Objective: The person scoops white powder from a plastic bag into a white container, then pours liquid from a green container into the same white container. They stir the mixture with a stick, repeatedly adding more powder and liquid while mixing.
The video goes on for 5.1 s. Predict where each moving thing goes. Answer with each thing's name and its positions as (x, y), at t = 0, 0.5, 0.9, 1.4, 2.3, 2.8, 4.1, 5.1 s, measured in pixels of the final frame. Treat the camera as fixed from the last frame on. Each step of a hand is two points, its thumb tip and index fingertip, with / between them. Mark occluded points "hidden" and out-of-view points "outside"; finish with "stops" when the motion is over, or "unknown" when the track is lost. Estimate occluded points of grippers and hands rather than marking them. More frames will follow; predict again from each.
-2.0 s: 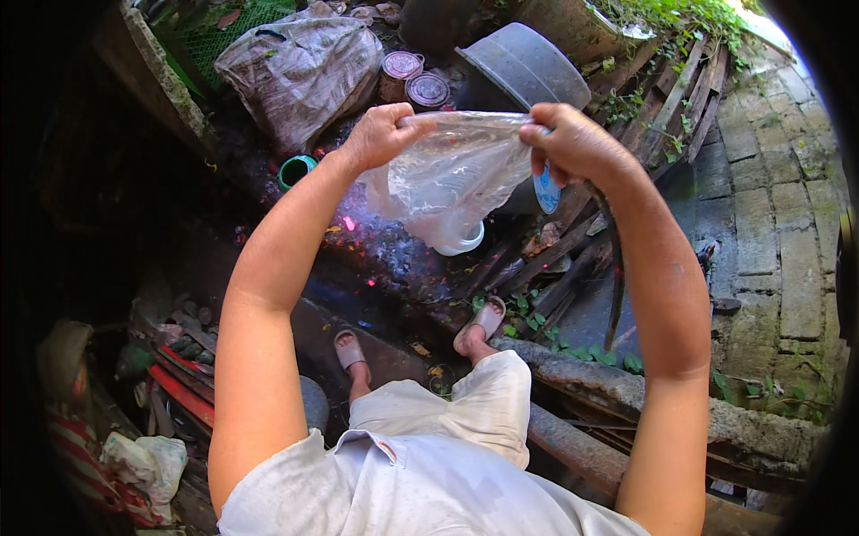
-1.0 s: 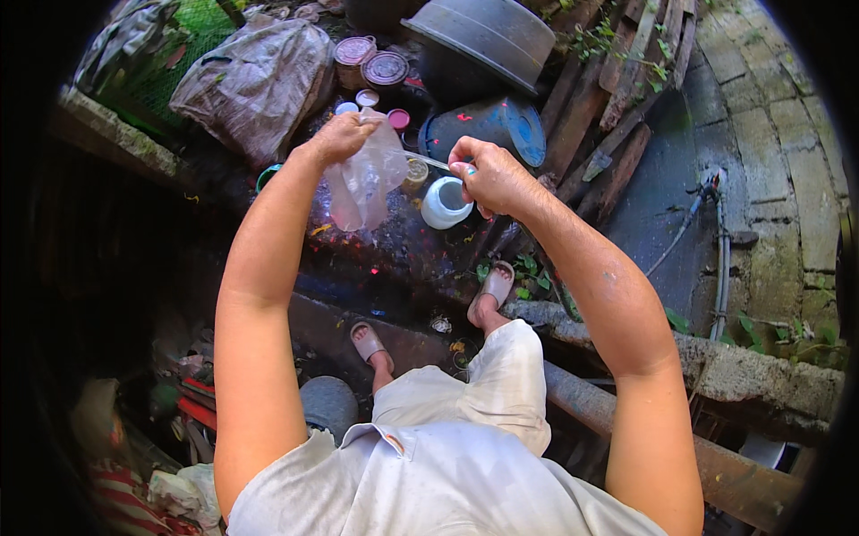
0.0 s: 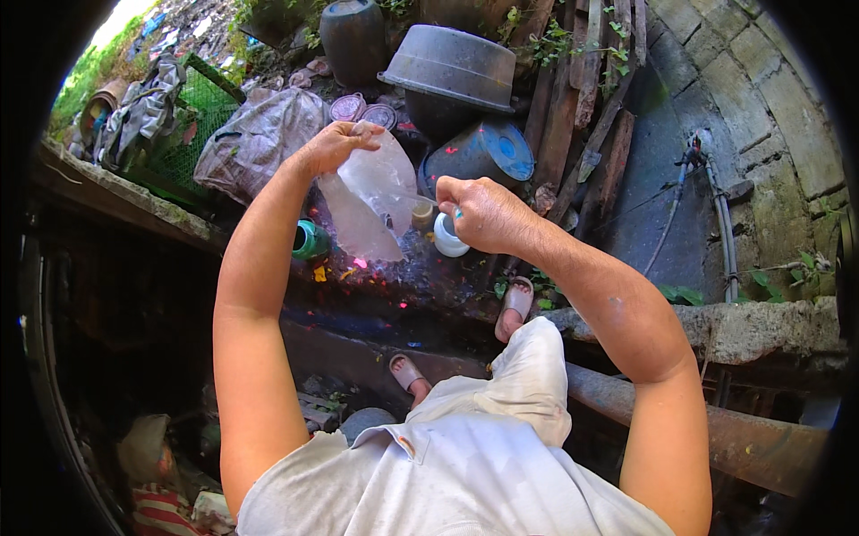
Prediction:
clear plastic bag: (369, 192) (368, 190) (355, 197) (349, 223) (369, 219) (365, 212) (383, 185) (338, 223)
water hose: (667, 230) (668, 246) (664, 252) (658, 249) (646, 207) (651, 205) (646, 196) (618, 237)
left hand: (374, 136)/(383, 134) (375, 139)/(387, 127) (361, 140)/(371, 127) (343, 158)/(375, 137) (352, 181)/(354, 177) (359, 199)/(353, 188) (341, 199)/(344, 196) (363, 170)/(360, 169)
right hand: (448, 205)/(446, 203) (460, 215)/(459, 212) (456, 207)/(455, 205) (409, 193)/(410, 154) (378, 172)/(389, 173) (375, 157)/(390, 160) (389, 115)/(401, 122) (347, 189)/(356, 175)

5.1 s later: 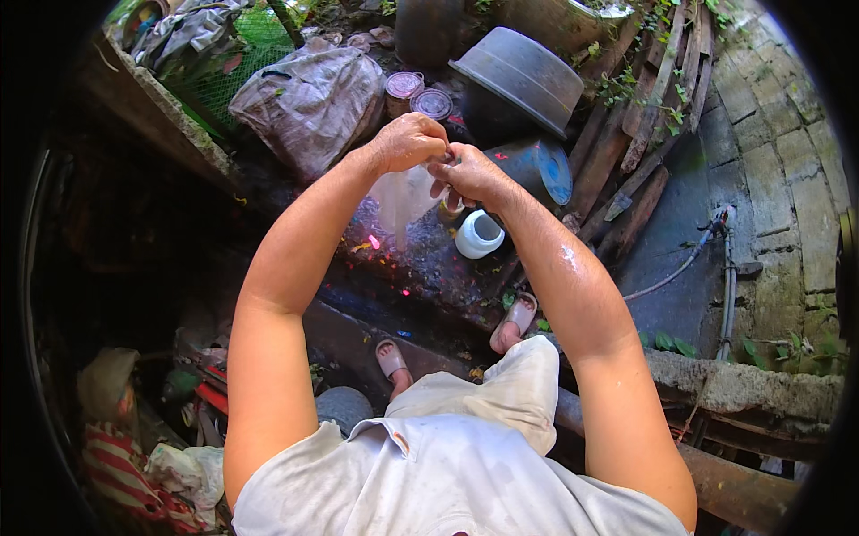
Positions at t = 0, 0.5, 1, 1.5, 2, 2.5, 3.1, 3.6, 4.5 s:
clear plastic bag: (403, 196) (422, 188) (408, 178) (415, 184) (416, 162) (415, 171) (395, 190) (410, 190) (415, 172)
water hose: (660, 284) (684, 270) (687, 267) (691, 261) (693, 259) (696, 252) (674, 272) (659, 281) (592, 280)
left hand: (448, 152)/(438, 150) (431, 161)/(429, 154) (432, 152)/(430, 143) (445, 149)/(437, 152) (403, 149)/(401, 145) (381, 152)/(382, 145) (413, 135)/(406, 141) (443, 128)/(455, 131) (356, 143)/(371, 148)
right hand: (428, 165)/(434, 154) (452, 136)/(458, 144) (461, 127)/(462, 136) (466, 117)/(468, 134) (474, 124)/(481, 141) (494, 118)/(499, 138) (433, 142)/(446, 113) (429, 155)/(435, 141) (486, 127)/(494, 136)

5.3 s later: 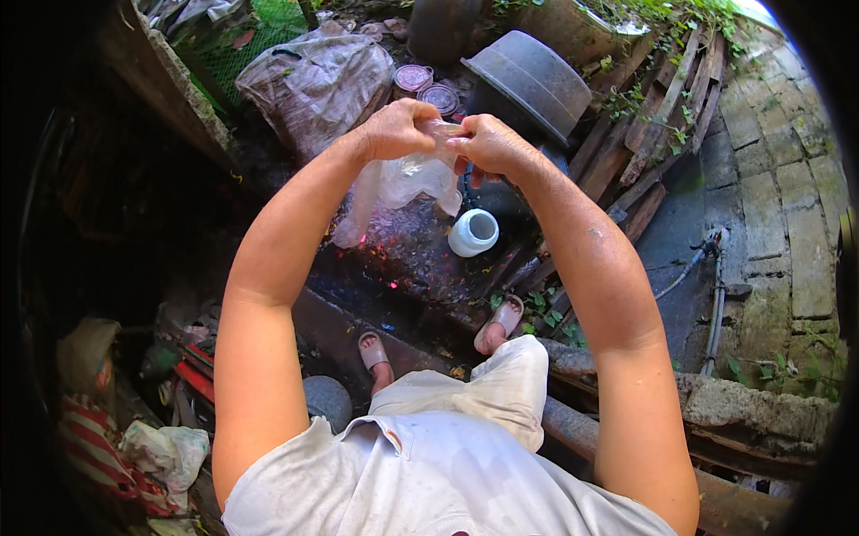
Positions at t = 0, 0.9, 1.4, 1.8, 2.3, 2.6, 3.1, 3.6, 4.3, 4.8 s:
clear plastic bag: (407, 178) (429, 181) (432, 169) (433, 170) (430, 169) (419, 175) (399, 184) (399, 184) (391, 150) (396, 148)
water hose: (671, 285) (592, 284) (594, 288) (590, 279) (569, 277) (662, 284) (648, 288) (662, 281) (574, 279) (572, 242)
left hand: (437, 145)/(433, 139) (417, 172)/(412, 166) (426, 153)/(423, 152) (423, 152)/(418, 156) (415, 163)/(416, 150) (418, 145)/(415, 151) (434, 151)/(429, 145) (384, 143)/(386, 138) (332, 88)/(330, 104) (336, 87)/(339, 100)
right hand: (447, 143)/(451, 147) (474, 120)/(481, 127) (477, 110)/(485, 118) (479, 107)/(486, 116) (451, 123)/(462, 125) (442, 168)/(448, 147) (434, 171)/(436, 146) (448, 147)/(454, 152) (488, 129)/(495, 139) (489, 101)/(499, 114)

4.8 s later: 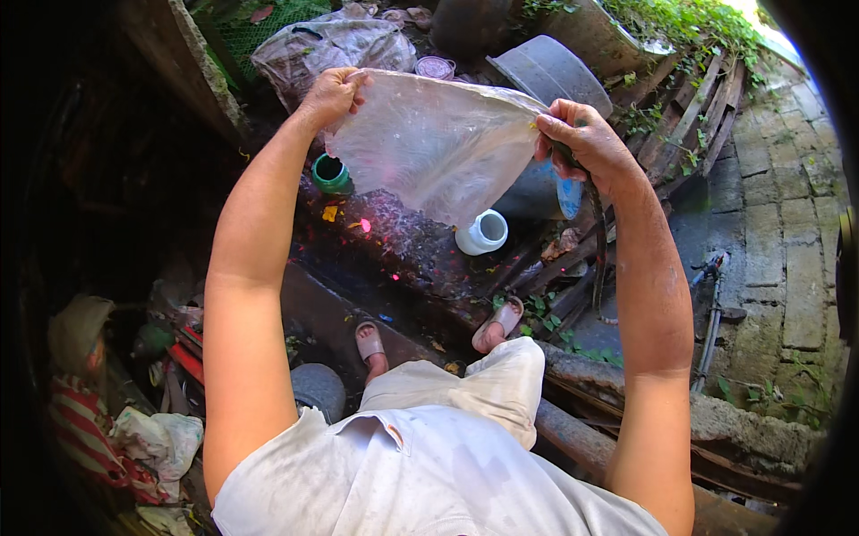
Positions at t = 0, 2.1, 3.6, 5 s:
clear plastic bag: (429, 145) (237, 234) (128, 414) hidden
water hose: (600, 261) (566, 326) (563, 309) (657, 306)
left hand: (367, 73)/(369, 87) (52, 163)/(77, 151) unknown
right hand: (536, 113)/(543, 127) (481, 191)/(470, 186) (506, 192)/(497, 178) (570, 167)/(539, 160)

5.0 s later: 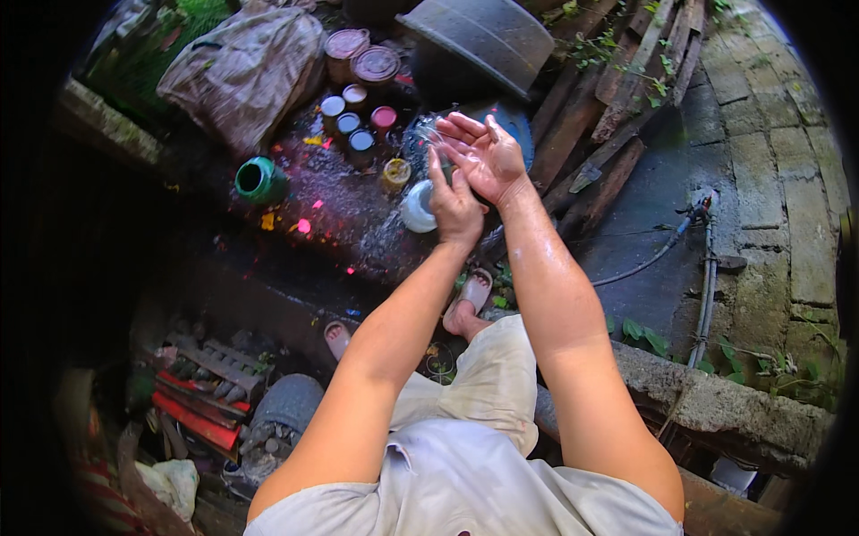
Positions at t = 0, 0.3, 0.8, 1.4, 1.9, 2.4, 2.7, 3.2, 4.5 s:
white plastic jar: (420, 206) (420, 206) (420, 206) (420, 206) (420, 206) (420, 206) (420, 206) (424, 200) (365, 208)
water hose: (634, 272) (620, 266) (612, 252) (605, 249) (610, 244) (587, 243) (582, 259) (593, 294) (580, 292)
left hand: (458, 173)/(438, 149) (449, 182)/(445, 145) (483, 205)/(483, 174) (483, 217)/(487, 184) (475, 209)/(470, 168) (397, 159)/(398, 135) (422, 146)/(428, 137) (437, 202)/(438, 197) (374, 206)/(371, 207)
right hand: (492, 115)/(450, 115) (480, 114)/(437, 102) (455, 115)/(448, 109) (418, 113)/(411, 114) (419, 166)/(419, 167) (391, 145)/(386, 152) (426, 180)/(422, 167) (456, 233)/(455, 225) (443, 246)/(442, 242)

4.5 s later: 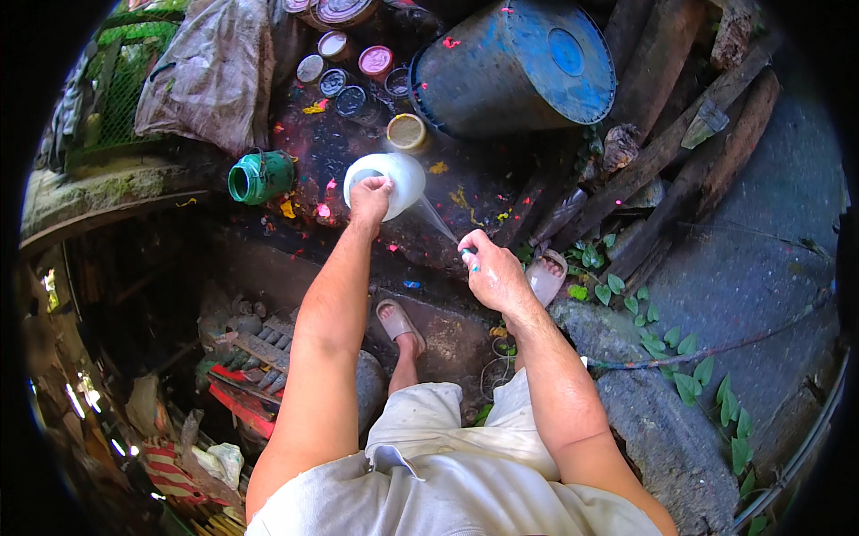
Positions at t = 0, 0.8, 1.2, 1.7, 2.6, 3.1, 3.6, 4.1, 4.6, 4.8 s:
white plastic jar: (385, 184) (382, 185) (378, 181) (378, 183) (370, 189) (370, 192) (371, 187) (372, 189) (422, 208) (429, 213)
water hose: (671, 360) (655, 360) (652, 353) (651, 355) (643, 345) (645, 353) (641, 346) (640, 346) (652, 357) (654, 360)
left hand: (393, 182)/(391, 182) (390, 191)/(382, 180) (384, 189)/(380, 188) (381, 193)/(375, 188) (365, 206)/(365, 200) (368, 183)/(356, 179) (371, 197)/(369, 196) (373, 204)/(368, 188) (419, 219)/(424, 213) (435, 229)/(436, 224)
right hand: (467, 256)/(466, 248) (457, 264)/(457, 258) (455, 260)/(454, 252) (460, 259)/(459, 253) (442, 265)/(441, 259) (452, 263)/(451, 257) (449, 264)/(448, 258) (441, 262)/(439, 252) (457, 245)/(458, 236) (466, 242)/(467, 233)

